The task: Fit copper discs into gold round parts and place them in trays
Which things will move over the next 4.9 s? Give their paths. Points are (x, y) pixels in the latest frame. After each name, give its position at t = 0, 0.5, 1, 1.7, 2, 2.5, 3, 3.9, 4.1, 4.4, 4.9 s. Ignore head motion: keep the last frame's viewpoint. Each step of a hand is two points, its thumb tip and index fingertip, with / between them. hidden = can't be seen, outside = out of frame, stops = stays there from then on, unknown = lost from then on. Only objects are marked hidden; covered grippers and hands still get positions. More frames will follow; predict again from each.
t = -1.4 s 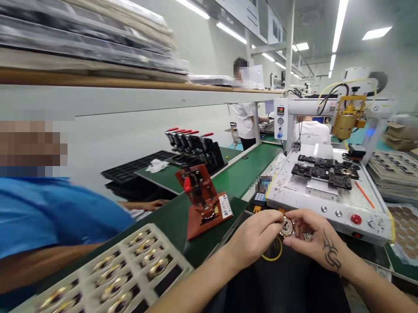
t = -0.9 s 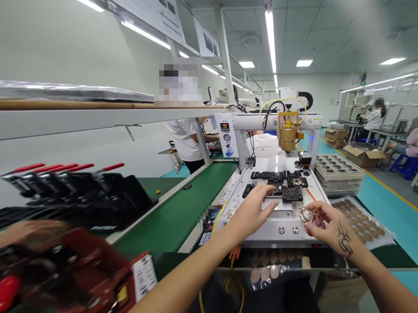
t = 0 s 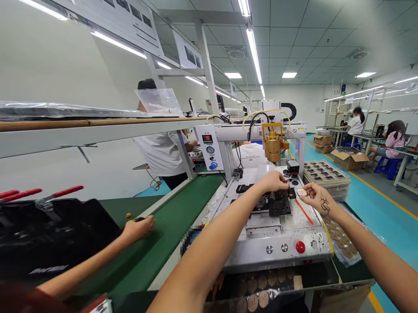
gold round watch case: (302, 192) (283, 194) (272, 192) stops
gold round watch case: (286, 182) (255, 191) (245, 235) (251, 311) (251, 309) outside (258, 312) outside outside outside outside
left hand: (291, 185)/(288, 183) (261, 199)/(261, 191) (245, 247)/(249, 230) outside/(251, 301) outside/(252, 299) outside/(263, 310) outside/(264, 309) outside outside outside outside
right hand: (296, 194)/(301, 192) (282, 195)/(283, 193) (292, 189)/(292, 188) (316, 241)/(321, 237) (316, 240)/(321, 235) (272, 300)/(266, 300) outside outside outside outside outside

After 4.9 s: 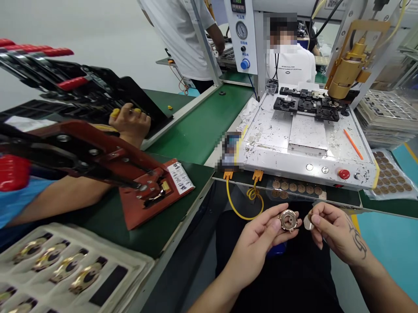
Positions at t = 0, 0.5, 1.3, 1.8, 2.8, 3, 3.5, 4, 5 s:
copper disc: (308, 222) (309, 224) (314, 224) (315, 229) (313, 221) (312, 221) (309, 222) (296, 227) hidden
left hand: (282, 219)/(290, 206) (283, 221)/(291, 206) (298, 239)/(292, 209) (300, 242)/(293, 215) (295, 232)/(296, 212) (290, 226)/(296, 212) (288, 224)/(294, 211) (292, 225)/(297, 211) (289, 229)/(290, 203)
right hand: (311, 215)/(313, 223) (312, 215)/(316, 227) (320, 219)/(322, 229) (321, 222)/(322, 232) (317, 216)/(320, 227) (316, 217)/(320, 228) (313, 216)/(317, 226) (299, 221)/(305, 231) (294, 223)/(289, 220)

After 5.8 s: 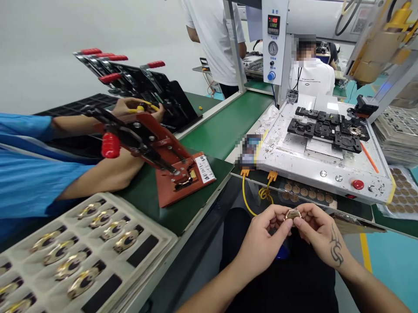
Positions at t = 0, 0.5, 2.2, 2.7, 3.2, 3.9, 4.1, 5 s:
gold round watch case: (293, 215) (268, 217) (176, 183) (179, 185) stops
gold round watch case with disc: (184, 183) (184, 183) (49, 221) outside (34, 290) (115, 281) (124, 280) hidden
copper disc: (294, 214) (270, 218) hidden hidden hidden hidden hidden hidden
red-handled toggle press lever: (111, 145) (111, 145) (111, 145) outside (111, 146) stops
left hand: (293, 220)/(294, 216) (269, 220)/(269, 210) (75, 223)/(83, 210) (1, 288)/(27, 247) (83, 286)/(96, 241) (109, 290)/(143, 247) (113, 294)/(144, 251) outside
right hand: (293, 218)/(293, 214) (274, 222)/(261, 211) (171, 183)/(173, 178) outside (105, 195)/(96, 185) (155, 245)/(165, 242) (163, 244)/(169, 239) unknown

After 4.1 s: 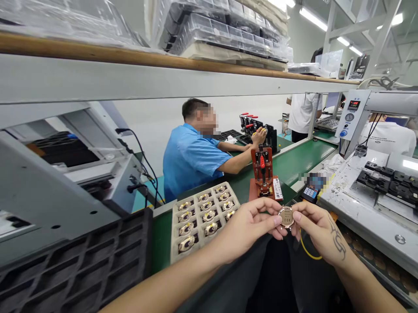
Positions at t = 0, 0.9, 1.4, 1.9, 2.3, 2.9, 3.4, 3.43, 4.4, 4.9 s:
gold round watch case: hidden hidden hidden hidden outside outside outside outside (400, 181) (369, 211)
gold round watch case with disc: (286, 217) (113, 225) (123, 227) (123, 227) hidden hidden hidden hidden hidden hidden
gold round watch case: (231, 216) (231, 216) (231, 216) (234, 210) (327, 216) outside outside outside outside outside
left hand: (286, 219)/(281, 213) (136, 218)/(131, 214) (213, 218)/(211, 220) (239, 208)/(236, 212) (320, 215)/(327, 219) outside outside outside (400, 189)/(408, 184) (374, 218)/(380, 208)

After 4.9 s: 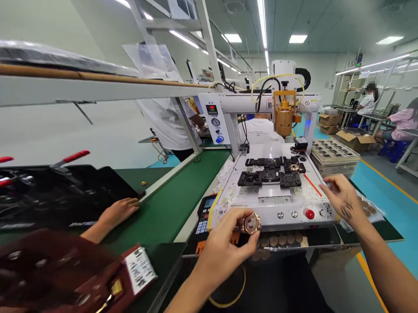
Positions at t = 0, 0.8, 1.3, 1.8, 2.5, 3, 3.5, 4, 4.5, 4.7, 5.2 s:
gold round watch case: (251, 223) (263, 263) (262, 263) (270, 268) (265, 285) (264, 291) (262, 292) (265, 293) (268, 293) (268, 289) (257, 286)
copper disc: hidden hidden hidden (293, 260) (286, 279) (282, 286) (270, 289) (265, 294) (266, 295) (267, 289) (255, 286)
left hand: (255, 229)/(257, 214) (264, 275)/(268, 260) (261, 277)/(265, 262) (274, 275)/(271, 259) (256, 285)/(265, 266) (254, 291)/(263, 270) (254, 292)/(263, 272) (254, 294)/(265, 272) (262, 298)/(268, 272) (265, 300)/(269, 274) (256, 295)/(255, 287)
right hand: (318, 182)/(320, 181) (269, 252)/(265, 250) (272, 270)/(267, 276) (292, 254)/(293, 256) (285, 269)/(292, 278) (281, 275)/(291, 291) (271, 279)/(280, 291) (267, 284)/(275, 299) (269, 287)/(277, 299) (270, 289)/(276, 290) (255, 283)/(261, 287)

